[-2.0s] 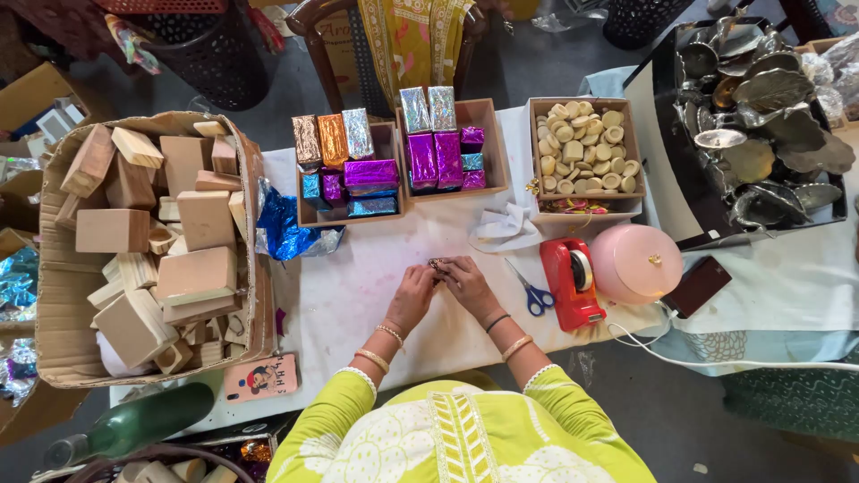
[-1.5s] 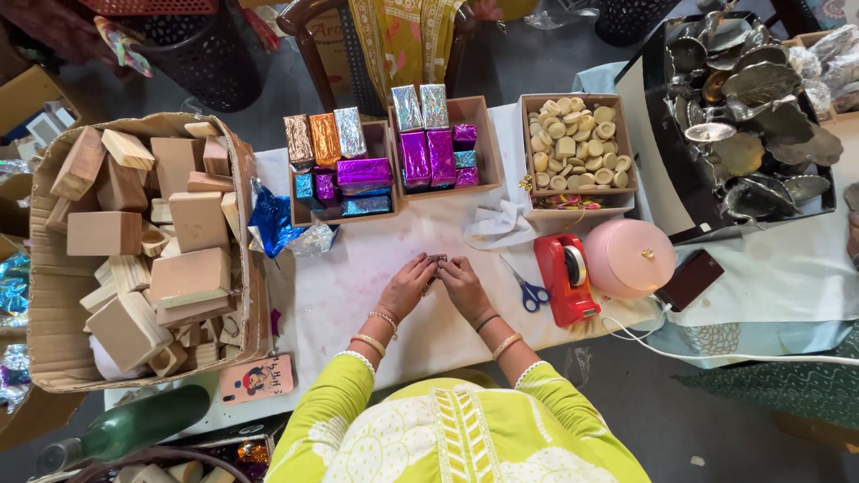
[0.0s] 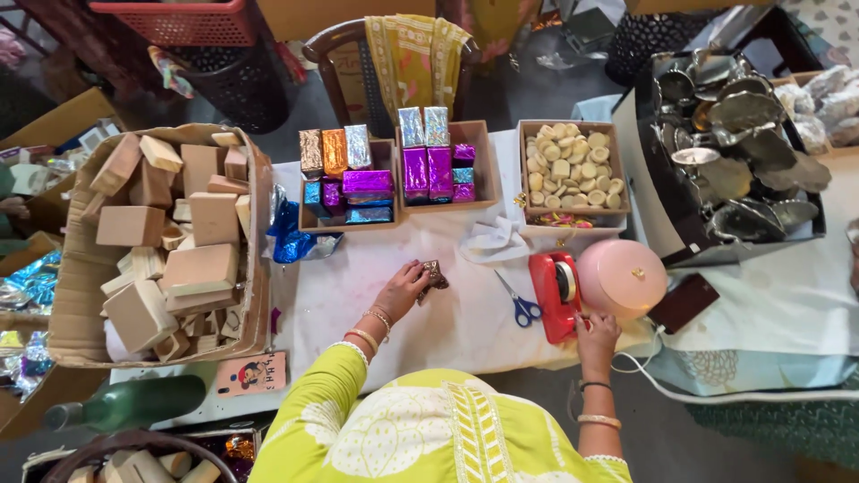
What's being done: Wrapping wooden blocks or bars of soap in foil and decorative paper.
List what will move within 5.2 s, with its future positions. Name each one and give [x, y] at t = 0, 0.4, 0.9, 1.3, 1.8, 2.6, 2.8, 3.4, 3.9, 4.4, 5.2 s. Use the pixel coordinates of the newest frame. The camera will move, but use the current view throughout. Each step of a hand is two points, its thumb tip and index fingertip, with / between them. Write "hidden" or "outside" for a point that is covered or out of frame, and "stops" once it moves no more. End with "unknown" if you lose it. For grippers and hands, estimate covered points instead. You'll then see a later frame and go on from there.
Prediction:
right hand: [576, 316]/[580, 315] [579, 320]/[581, 317] [584, 326]/[597, 319] [579, 327]/[587, 329] [581, 338]/[580, 339] [439, 272]/[444, 273] [431, 269]/[439, 268] [429, 274]/[437, 266] [434, 279]/[428, 260] [434, 282]/[431, 261] [441, 280]/[444, 255]

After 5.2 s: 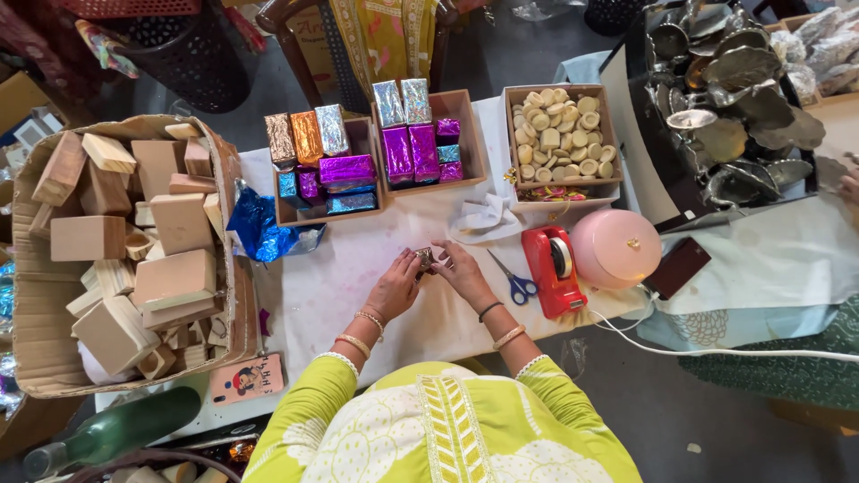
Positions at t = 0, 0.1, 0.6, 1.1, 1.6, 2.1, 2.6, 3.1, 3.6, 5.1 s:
left hand: [413, 281]/[418, 257] [413, 282]/[421, 258] [416, 276]/[423, 262] [429, 273]/[426, 250] [414, 275]/[406, 259] [429, 273]/[424, 247] [427, 262]/[426, 253] [432, 260]/[424, 256] stops
right hand: [432, 268]/[433, 241] [435, 268]/[436, 247] [448, 287]/[448, 270] [456, 304]/[456, 288] [447, 281]/[444, 270] [435, 267]/[438, 247] [440, 264]/[439, 250] [437, 277]/[442, 242] [434, 268]/[438, 250] [442, 263]/[448, 248]

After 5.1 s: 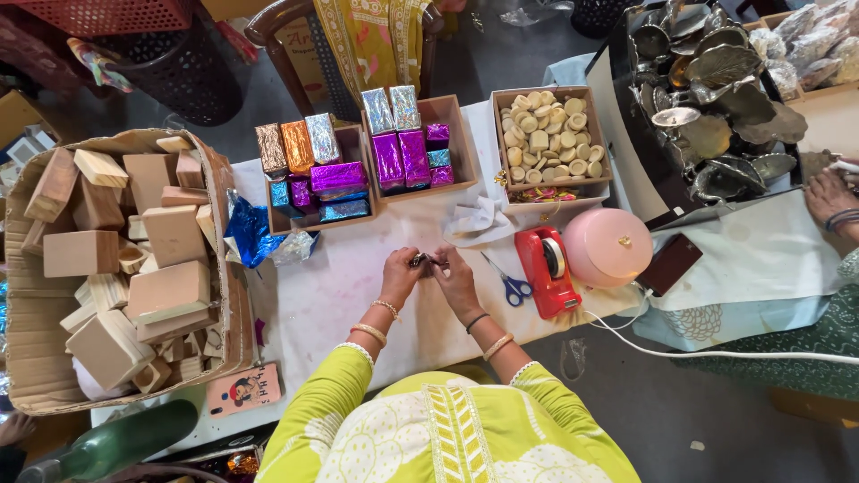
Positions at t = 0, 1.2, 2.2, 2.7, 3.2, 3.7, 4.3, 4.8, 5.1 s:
left hand: [426, 261]/[418, 260] [420, 270]/[408, 265] [416, 286]/[424, 266] [415, 284]/[422, 267] [414, 283]/[422, 262] [414, 285]/[422, 264] [418, 266]/[414, 258] [423, 259]/[423, 251] [422, 258]/[423, 254]
right hand: [434, 265]/[439, 250] [431, 268]/[429, 254] [431, 262]/[424, 244] [431, 264]/[426, 258] [428, 261]/[422, 253] [428, 259]/[423, 253] [429, 257]/[427, 256] stops

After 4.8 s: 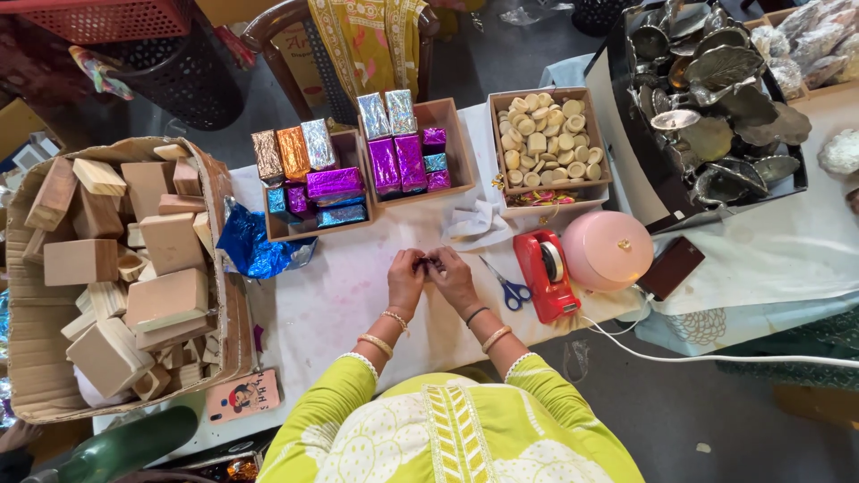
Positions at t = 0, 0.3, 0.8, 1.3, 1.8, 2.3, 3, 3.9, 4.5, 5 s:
left hand: [423, 263]/[423, 255] [421, 262]/[422, 258] [418, 264]/[420, 260] [423, 274]/[420, 259] [423, 279]/[428, 258] [411, 280]/[427, 263] stops
right hand: [428, 264]/[429, 255] [432, 260]/[430, 255] [427, 266]/[429, 252] [430, 271]/[430, 266] [442, 277]/[432, 263] [438, 278]/[429, 267] [550, 293]/[555, 280] [573, 287]/[576, 286] [567, 294]/[569, 290] [573, 299]/[582, 287]

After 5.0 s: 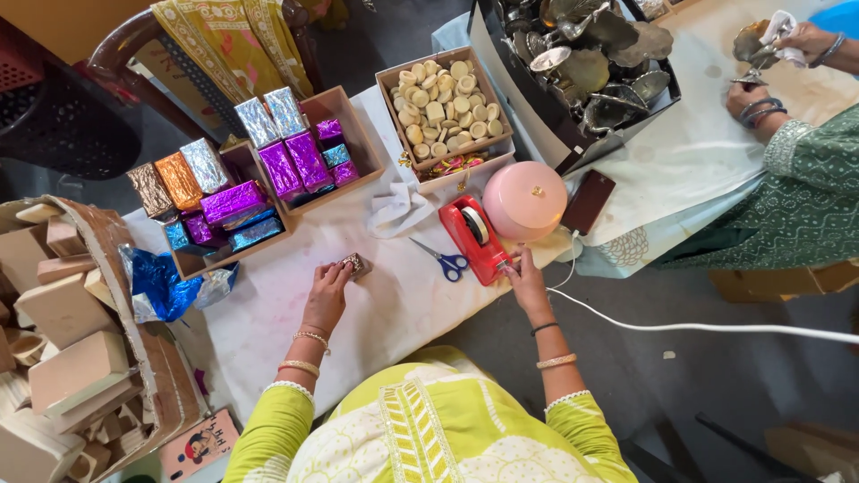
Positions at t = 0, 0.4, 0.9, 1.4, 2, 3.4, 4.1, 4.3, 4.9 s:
copper foil-wrapped block: [353, 266] [353, 264] [353, 265] [353, 267] [351, 269] [356, 265] [345, 279] stops
left hand: [338, 284]/[350, 264] [337, 285]/[350, 263] [339, 287]/[350, 267] [339, 291]/[349, 271] [339, 293]/[349, 273] [337, 290]/[344, 273] [349, 287]/[338, 279] stops
right hand: [507, 266]/[513, 252] [507, 270]/[514, 267] [492, 292]/[494, 293] [362, 269]/[371, 267] [351, 271]/[357, 263] [366, 281]/[363, 262] [389, 292]/[386, 284] [391, 290]/[388, 283] [400, 289]/[398, 283]

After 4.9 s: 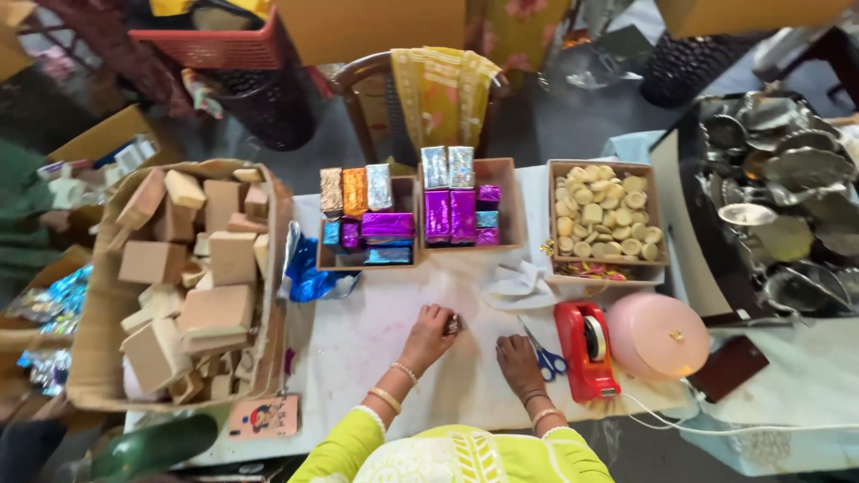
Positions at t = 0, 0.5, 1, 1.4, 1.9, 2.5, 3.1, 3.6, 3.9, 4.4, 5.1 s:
copper foil-wrapped block: [452, 323] [439, 283] [409, 175] hidden hidden hidden [399, 189] stops
small pale wooden block: hidden hidden hidden hidden hidden hidden hidden hidden hidden [228, 348] [387, 337]
left hand: [453, 333]/[452, 316] [437, 294]/[432, 272] [419, 179]/[404, 162] [418, 178]/[414, 168] [419, 179]/[403, 173] [351, 326]/[354, 316] [264, 364]/[259, 357] [269, 368]/[248, 361] [251, 365]/[249, 364] [236, 359]/[220, 354] [375, 363]/[377, 342]
right hand: [498, 349]/[498, 342] [504, 352]/[506, 345] [506, 348]/[508, 342] [510, 348]/[512, 342] [510, 348]/[512, 342] [511, 338]/[512, 334] [511, 339]/[513, 334] [508, 343]/[511, 338] stops

